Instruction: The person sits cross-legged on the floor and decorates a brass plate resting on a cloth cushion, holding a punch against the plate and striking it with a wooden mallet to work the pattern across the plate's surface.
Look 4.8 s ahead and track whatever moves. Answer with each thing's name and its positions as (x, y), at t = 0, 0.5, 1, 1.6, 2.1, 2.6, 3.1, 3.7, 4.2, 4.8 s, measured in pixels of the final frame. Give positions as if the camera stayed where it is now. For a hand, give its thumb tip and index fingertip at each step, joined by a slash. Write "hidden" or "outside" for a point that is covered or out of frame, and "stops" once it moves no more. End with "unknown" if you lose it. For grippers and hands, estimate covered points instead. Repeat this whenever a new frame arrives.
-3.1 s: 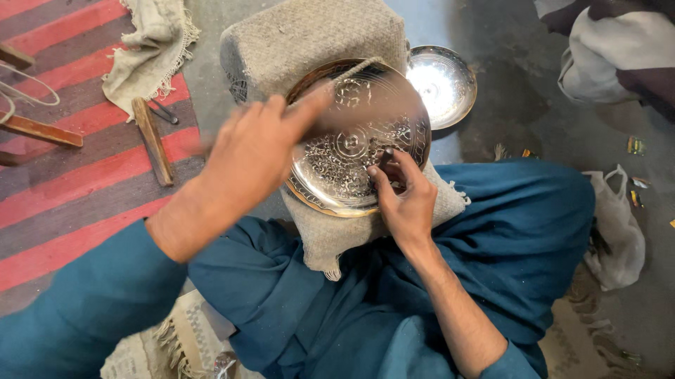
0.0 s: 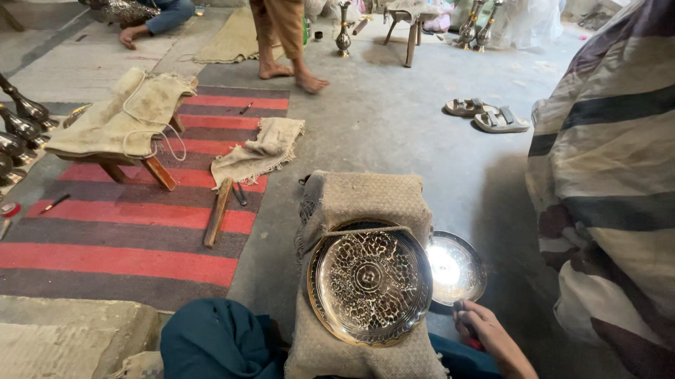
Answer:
wooden mallet stick: hidden hidden outside outside outside outside (263, 333) (291, 303) (294, 288) (300, 278)
small metal punch: (461, 310) (465, 312) (482, 310) (492, 317) (502, 323) (389, 291) (377, 292) stops
right hand: (454, 308)/(447, 314) (459, 313)/(455, 303) (468, 305)/(474, 294) (480, 318)/(488, 305) (489, 323)/(495, 313) (384, 303)/(387, 286) (374, 303)/(374, 281) stops

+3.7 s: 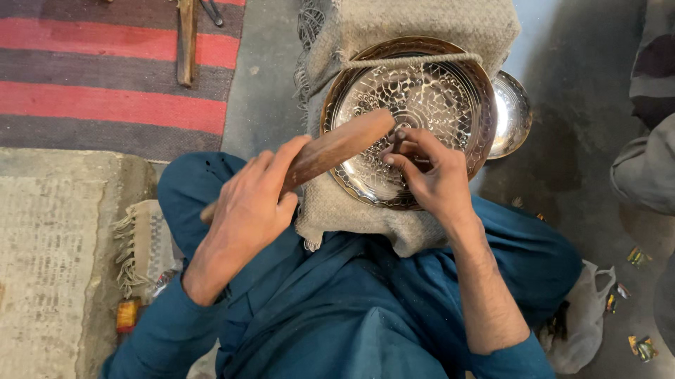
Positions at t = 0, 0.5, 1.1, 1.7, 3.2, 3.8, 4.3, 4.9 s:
wooden mallet stick: (298, 166) (302, 148) (311, 133) (304, 129) (317, 127) (271, 140) (296, 205) (295, 172)
left hand: (291, 193)/(300, 135) (292, 164)/(318, 108) (287, 156)/(315, 107) (284, 149)/(311, 100) (299, 159)/(318, 88) (278, 144)/(309, 95) (300, 226)/(294, 175) (289, 187)/(294, 127)
right hand: (390, 157)/(396, 135) (391, 157)/(398, 134) (391, 158)/(396, 134) (390, 159)/(394, 134) (395, 154)/(405, 132) (402, 147)/(406, 134) (388, 166)/(385, 137) (385, 164)/(384, 137)

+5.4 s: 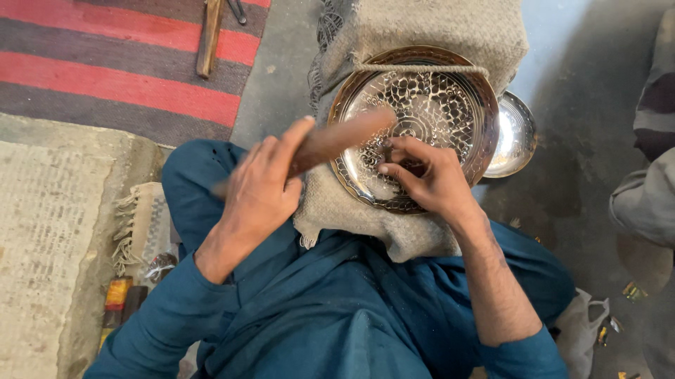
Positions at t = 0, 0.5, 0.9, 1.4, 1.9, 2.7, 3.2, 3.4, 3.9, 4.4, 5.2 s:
wooden mallet stick: (304, 154) (299, 159) (298, 155) (299, 146) (302, 138) (292, 192) (288, 178) (297, 182) (289, 178) stops
left hand: (290, 176)/(310, 123) (290, 168)/(309, 117) (289, 164)/(308, 115) (286, 162)/(308, 112) (290, 165)/(310, 110) (297, 220)/(292, 169) (292, 201)/(284, 148) (293, 202)/(296, 147) (286, 195)/(296, 144) (286, 190)/(291, 140) (286, 193)/(292, 140)
right hand: (386, 170)/(391, 147) (387, 170)/(389, 151) (387, 170)/(387, 150) (387, 171)/(389, 152) (385, 168)/(391, 143) (386, 177)/(378, 149) stops

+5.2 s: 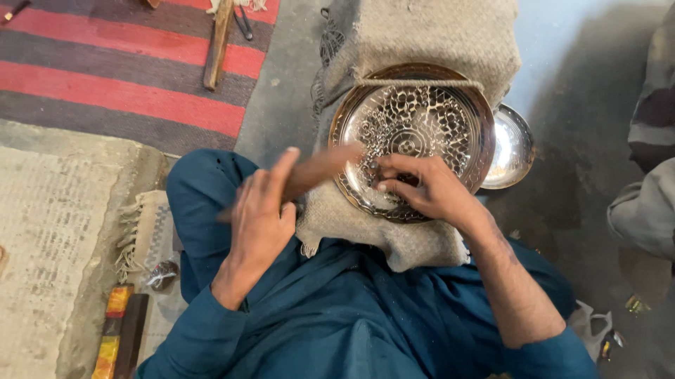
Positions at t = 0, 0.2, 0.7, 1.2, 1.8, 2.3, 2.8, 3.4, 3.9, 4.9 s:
wooden mallet stick: (292, 184) (294, 189) (282, 175) (292, 192) (303, 199) (310, 188) (308, 180) stops
small metal punch: (379, 172) (380, 172) (373, 174) (422, 154) (393, 165) (394, 163) (394, 162) (394, 161) (397, 163) (400, 160)
left hand: (288, 202)/(294, 151) (290, 207)/(297, 154) (284, 198)/(290, 145) (295, 219)/(290, 169) (302, 220)/(298, 171) (304, 204)/(309, 151) (303, 200)/(307, 149) (303, 196)/(310, 147) stops
right hand: (384, 187)/(376, 163) (385, 184)/(380, 160) (379, 187)/(374, 166) (417, 167)/(418, 148) (401, 179)/(391, 153) (399, 179)/(389, 156) (400, 176)/(392, 152) (400, 175)/(392, 151) (400, 177)/(393, 155) (402, 178)/(398, 151)

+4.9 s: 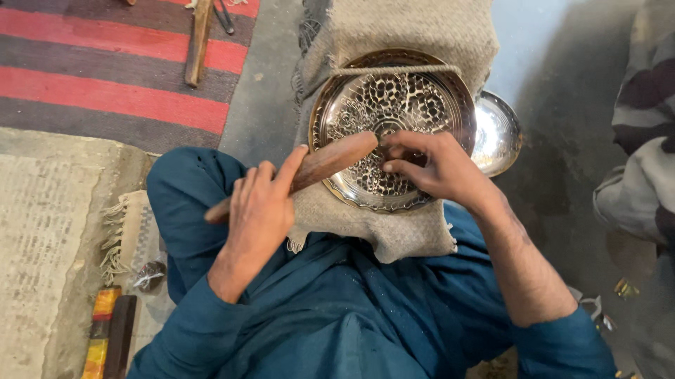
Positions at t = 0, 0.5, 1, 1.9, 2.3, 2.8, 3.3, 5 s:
wooden mallet stick: (292, 177) (296, 180) (306, 168) (299, 171) (298, 168) (291, 156) (296, 155) hidden
small metal punch: (384, 152) (387, 158) (386, 158) (389, 153) (390, 153) (388, 156) (393, 156) (400, 158)
left hand: (284, 193)/(296, 143) (294, 204)/(294, 149) (292, 192)/(307, 140) (292, 184)/(302, 137) (291, 181)/(302, 133) (287, 183)/(302, 135) (294, 186)/(291, 128) unknown
right hand: (387, 169)/(382, 142) (388, 175)/(386, 151) (388, 175)/(390, 153) (387, 171)/(388, 148) (387, 172)/(387, 149) (387, 173)/(385, 147) (393, 172)/(395, 147) (397, 173)/(400, 151)

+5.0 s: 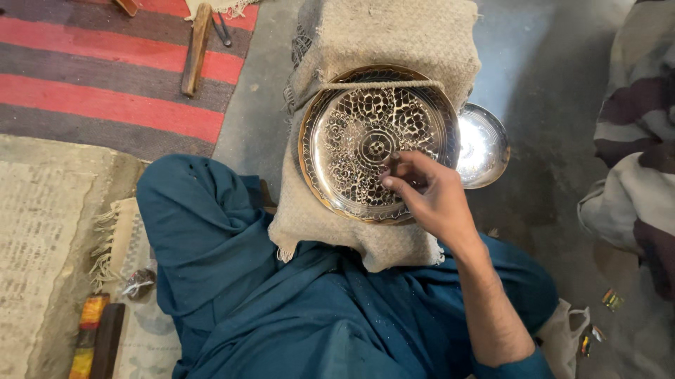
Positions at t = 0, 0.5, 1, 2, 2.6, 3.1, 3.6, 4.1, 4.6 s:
wooden mallet stick: hidden (39, 308) (309, 192) (294, 168) (293, 168) (292, 167) (295, 163) (285, 152) (311, 157)
small metal punch: (390, 168) (379, 173) (383, 174) (387, 175) (386, 175) (384, 173) (392, 172) (393, 178) (409, 182)
right hand: (387, 183)/(390, 162) (379, 186)/(382, 159) (382, 188)/(385, 162) (385, 188)/(390, 163) (384, 188)/(386, 162) (383, 188)/(385, 162) (387, 186)/(392, 162) (387, 190)/(394, 167) (401, 191)/(410, 170)

